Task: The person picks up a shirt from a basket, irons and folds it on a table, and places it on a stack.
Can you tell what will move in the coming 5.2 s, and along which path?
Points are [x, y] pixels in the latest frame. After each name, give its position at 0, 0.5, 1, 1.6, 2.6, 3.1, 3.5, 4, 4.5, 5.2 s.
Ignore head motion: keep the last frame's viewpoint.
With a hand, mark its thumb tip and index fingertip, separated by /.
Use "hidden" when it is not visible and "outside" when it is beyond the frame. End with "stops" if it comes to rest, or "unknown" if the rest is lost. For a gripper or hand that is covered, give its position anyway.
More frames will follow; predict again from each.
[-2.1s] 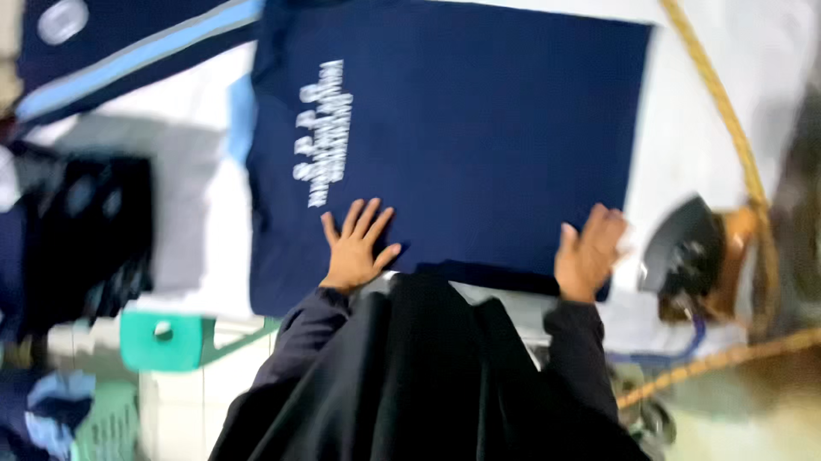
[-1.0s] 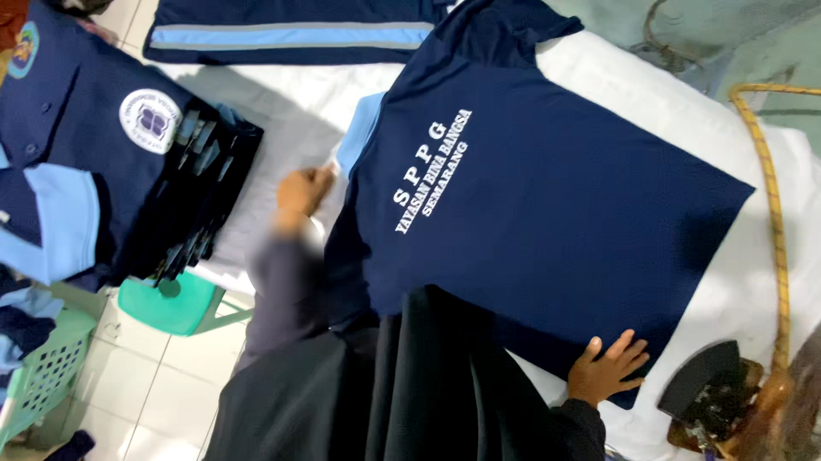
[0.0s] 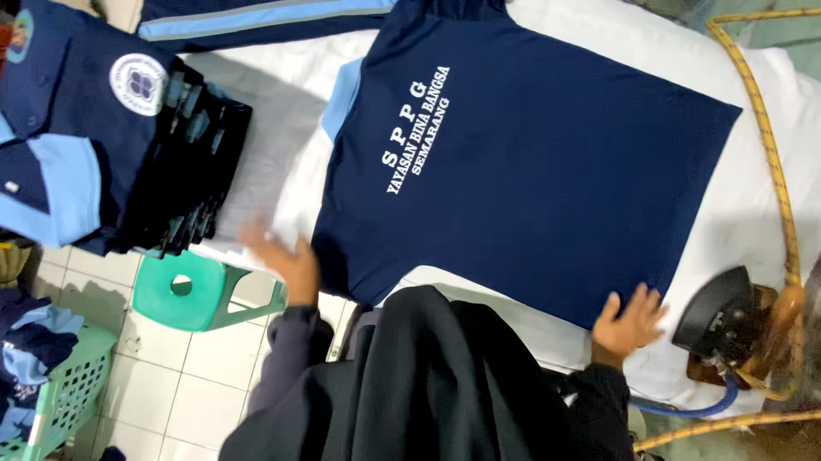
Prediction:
navy long-sleeved polo shirt: [507, 160] [513, 166] [541, 161] [544, 129] [510, 125] [521, 122] [533, 122] [526, 120] [520, 117] [520, 104]
left hand: [308, 234]/[266, 225] [321, 328]/[320, 319] [284, 194]/[290, 174] [381, 127]/[392, 122] [343, 151]/[337, 155] [336, 150]/[332, 139] [491, 193]/[495, 164] [448, 160]/[453, 137] [407, 135]/[393, 96] [370, 123]/[365, 90]
right hand: [614, 292]/[642, 283] [629, 324]/[641, 333] [662, 333]/[682, 308] [618, 207]/[618, 201] [509, 41]/[521, 25] [450, 194]/[454, 160] [624, 226]/[638, 214] [644, 233]/[671, 212] [526, 122]/[530, 127] outside

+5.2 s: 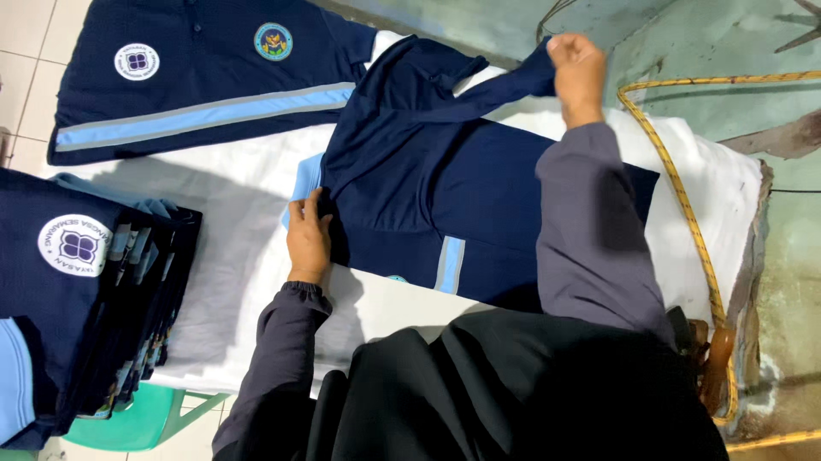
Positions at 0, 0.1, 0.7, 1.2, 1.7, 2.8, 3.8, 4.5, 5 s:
navy long-sleeved polo shirt: [475, 199] [477, 203] [484, 208] [488, 231] [486, 231] [491, 220] [484, 208] [495, 216] [501, 215]
left hand: [328, 220]/[320, 189] [328, 219]/[321, 188] [437, 218]/[441, 201] [415, 263]/[420, 234] [427, 254]/[434, 246] [419, 230]/[418, 224] [329, 219]/[324, 200] [330, 233]/[331, 229] [386, 230]/[390, 208]
right hand: [548, 47]/[548, 48] [556, 47]/[555, 48] [487, 215]/[481, 200] [483, 247]/[480, 243] [449, 257]/[448, 251] [472, 244]/[483, 224] unknown

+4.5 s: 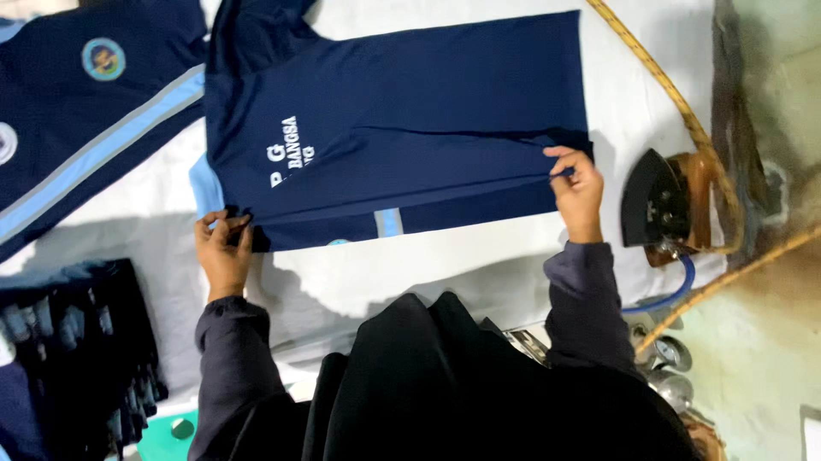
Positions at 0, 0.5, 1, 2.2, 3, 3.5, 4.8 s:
navy long-sleeved polo shirt: [391, 138] [400, 134] [396, 131] [407, 137] [397, 132] [382, 139] [395, 163]
left hand: [246, 224]/[241, 221] [293, 199]/[283, 176] [353, 205]/[309, 178] [413, 173]/[393, 131] [386, 182]/[359, 142] [242, 170]/[217, 152] [216, 143]/[213, 137]
right hand: [552, 176]/[552, 177] [461, 145]/[448, 137] [336, 121]/[350, 128] [512, 169]/[518, 159] [492, 170]/[517, 138] [491, 167]/[511, 139] [551, 114]/[529, 111]

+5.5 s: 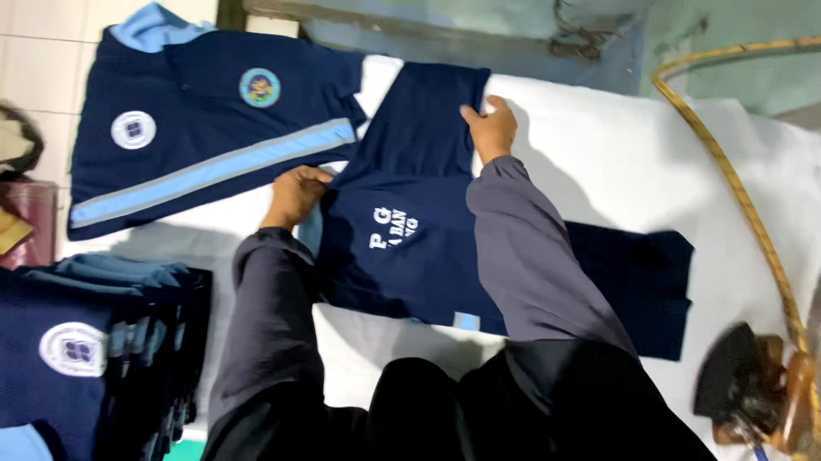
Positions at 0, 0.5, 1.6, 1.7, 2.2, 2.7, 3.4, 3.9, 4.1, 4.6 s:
navy long-sleeved polo shirt: [468, 256] [481, 272] [493, 278] [496, 282] [500, 282] [477, 272] [499, 282] [488, 276] [486, 275] [481, 281]
left hand: [325, 189]/[331, 179] [317, 185]/[326, 186] [369, 225]/[333, 183] [368, 224]/[345, 185] [443, 235]/[457, 225] [475, 275]/[477, 261] [500, 265]/[491, 236] [389, 214]/[364, 186] [368, 216]/[339, 185] [308, 230]/[327, 206]
right hand: [463, 107]/[489, 99] [465, 256]/[463, 241] [465, 206]/[471, 212] [470, 212]/[474, 216] [624, 275]/[628, 271] [655, 297]/[652, 299] [646, 273]/[663, 258] [642, 271]/[675, 251] [640, 272]/[673, 251] [405, 355]/[418, 331]

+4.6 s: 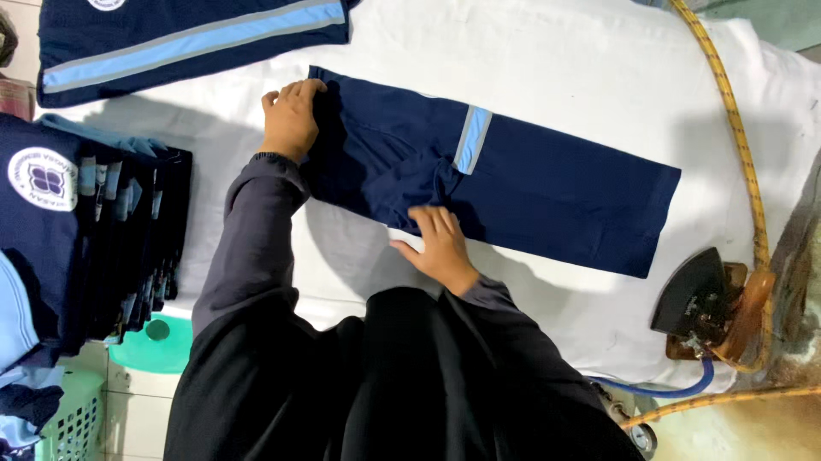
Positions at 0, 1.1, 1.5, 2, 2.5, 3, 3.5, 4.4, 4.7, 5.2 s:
left hand: [303, 115]/[323, 91] [299, 118]/[329, 96] [300, 116]/[329, 96] [302, 117]/[330, 96] [306, 100]/[327, 94] [324, 98]/[324, 88] [460, 185]/[444, 141] [331, 73]/[317, 66] [323, 58]/[308, 62] [300, 74]/[300, 68]
right hand: [395, 240]/[410, 218] [551, 284]/[560, 283] [610, 242]/[605, 256] [574, 260]/[573, 249] [633, 244]/[631, 227] [628, 213]/[644, 197] [578, 195]/[609, 176] stops

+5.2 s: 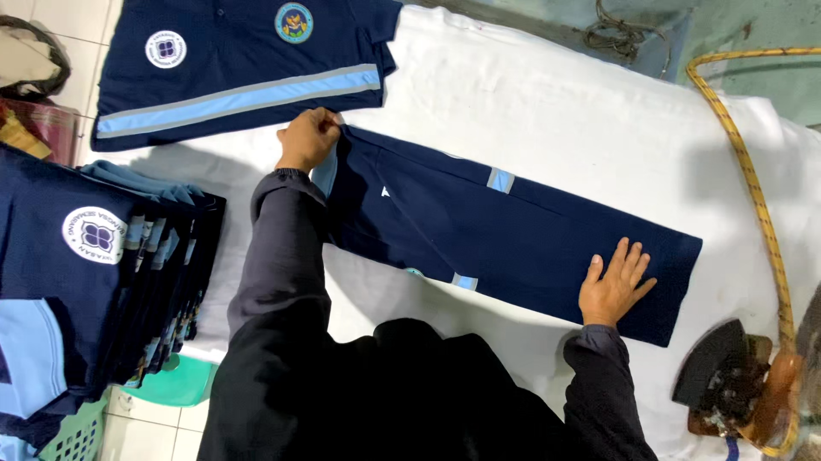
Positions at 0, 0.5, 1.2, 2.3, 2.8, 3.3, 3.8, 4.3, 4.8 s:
navy long-sleeved polo shirt: [498, 233] [494, 234] [481, 234] stops
steam iron with wooden handle: [729, 375] [729, 375] [734, 375] [550, 258] [668, 273] [645, 339] [710, 381] [741, 388] [739, 386]
left hand: [333, 129]/[334, 124] [390, 152]/[370, 113] [508, 278]/[508, 242] [495, 275]/[495, 239] [498, 276]/[500, 239] [506, 278]/[507, 241] [503, 282]/[504, 246] [535, 290]/[543, 253] [576, 324]/[594, 286]
right hand: [597, 257]/[626, 239] [596, 256]/[626, 238] [779, 383]/outside [574, 276]/[588, 252] [696, 284]/[699, 278] [674, 368]/[674, 356] [752, 409]/[817, 414] outside [644, 291]/[666, 297]

